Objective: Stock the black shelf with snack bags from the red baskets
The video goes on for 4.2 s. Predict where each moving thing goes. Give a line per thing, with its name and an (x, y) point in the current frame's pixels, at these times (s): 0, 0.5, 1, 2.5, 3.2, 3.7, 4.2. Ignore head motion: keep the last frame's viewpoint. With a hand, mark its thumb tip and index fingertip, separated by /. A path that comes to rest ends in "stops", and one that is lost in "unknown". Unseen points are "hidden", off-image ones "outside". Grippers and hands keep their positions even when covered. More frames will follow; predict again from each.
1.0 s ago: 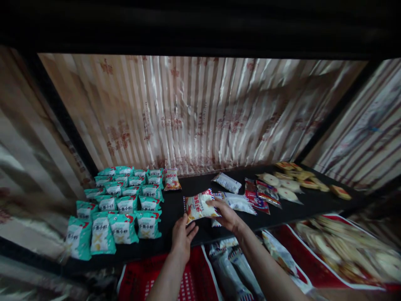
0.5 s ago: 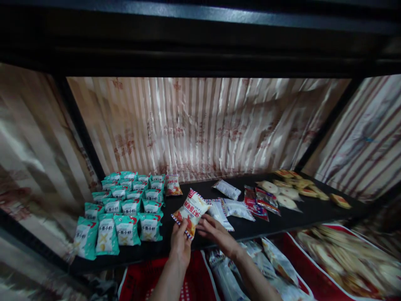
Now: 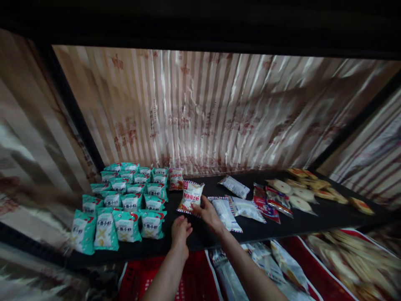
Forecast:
white and red snack bag with striped edges: (191, 197) (180, 184) (179, 184) (177, 188) stops
left hand: (187, 218)/(184, 216) (182, 202)/(179, 195) (183, 203)/(175, 194) outside outside outside outside
right hand: (192, 203)/(194, 196) (181, 190)/(182, 184) (182, 191)/(183, 181) outside outside outside outside

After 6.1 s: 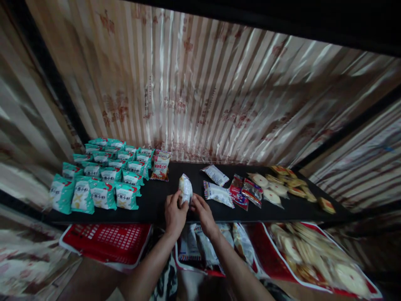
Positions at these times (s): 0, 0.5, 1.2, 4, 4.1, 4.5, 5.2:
white and red snack bag with striped edges: (185, 190) (180, 204) (171, 229) (159, 174) (159, 174) (157, 172) (157, 168)
white and red snack bag with striped edges: (219, 195) (219, 195) (219, 195) (219, 195) (219, 195) (217, 194) (174, 202)
left hand: (184, 203)/(181, 193) (164, 220)/(175, 213) (150, 226)/(154, 219) (155, 193)/(156, 179) (155, 193)/(156, 179) (156, 196)/(162, 186) (165, 210)/(162, 196)
right hand: (193, 198)/(189, 195) (197, 194)/(181, 197) (169, 214)/(169, 214) (170, 160)/(164, 161) (171, 162)/(166, 162) (201, 192)/(210, 183) (178, 196)/(175, 189)

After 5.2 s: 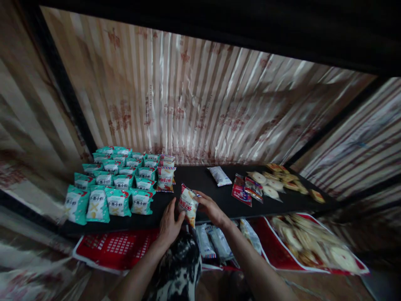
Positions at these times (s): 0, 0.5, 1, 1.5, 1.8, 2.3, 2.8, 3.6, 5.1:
white and red snack bag with striped edges: (189, 204) (177, 205) (172, 192) (166, 187) (166, 185) (162, 185) (168, 182) stops
white and red snack bag with striped edges: (219, 176) (219, 176) (219, 176) (219, 176) (219, 176) (219, 176) (219, 176) (213, 177) (171, 199)
left hand: (182, 212)/(176, 199) (173, 211)/(169, 207) (169, 210)/(162, 198) (167, 211)/(165, 197) (166, 210)/(166, 195) (166, 220)/(167, 202) (175, 222)/(179, 213) (178, 220)/(183, 215) (167, 224)/(163, 210)
right hand: (195, 198)/(190, 192) (184, 209)/(183, 202) (175, 200)/(176, 193) (170, 195)/(171, 188) (170, 194)/(171, 188) (171, 195)/(177, 188) (196, 199)/(196, 195) (216, 186)/(219, 176) (173, 204)/(174, 197)

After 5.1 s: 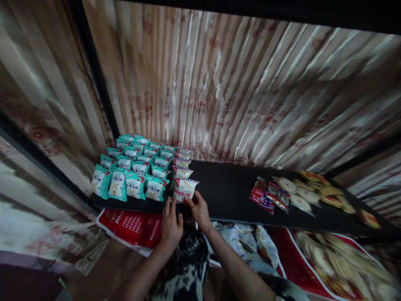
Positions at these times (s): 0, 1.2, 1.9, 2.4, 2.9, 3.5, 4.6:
left hand: (178, 214)/(175, 200) (173, 212)/(175, 197) (175, 212)/(177, 197) (175, 210)/(177, 198) (175, 211)/(177, 198) (207, 227)/(213, 216) (153, 213)/(162, 200)
right hand: (185, 196)/(187, 189) (180, 195)/(182, 190) (186, 191)/(188, 184) (195, 184)/(189, 179) (200, 177)/(190, 174) (227, 224)/(223, 223) (171, 176)/(167, 174)

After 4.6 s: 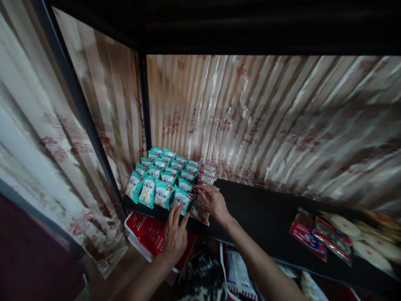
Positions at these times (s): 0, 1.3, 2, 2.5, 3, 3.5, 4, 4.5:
left hand: (180, 225)/(190, 214) (180, 217)/(187, 209) (182, 216)/(187, 208) (184, 214)/(188, 209) (184, 212)/(188, 209) (183, 212)/(188, 209) (184, 216)/(188, 210) (183, 217)/(188, 210)
right hand: (200, 191)/(195, 188) (189, 172)/(189, 173) (194, 165)/(193, 165) (192, 167)/(192, 165) (199, 163)/(197, 160) (195, 163)/(194, 159) (217, 164)/(215, 168) (224, 172)/(214, 175)

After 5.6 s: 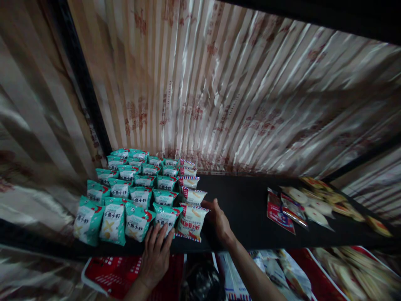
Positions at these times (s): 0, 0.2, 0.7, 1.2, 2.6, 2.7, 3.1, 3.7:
left hand: (168, 244)/(173, 232) (167, 244)/(174, 232) (167, 244)/(173, 232) (166, 245)/(173, 232) (201, 290)/(219, 276) (222, 300)/(240, 287) outside outside
right hand: (214, 198)/(200, 201) (211, 199)/(198, 201) (211, 200)/(197, 202) (210, 210)/(195, 213) (258, 249)/(243, 246) (264, 257)/(254, 259) (265, 286)/(265, 270) outside/(284, 296)

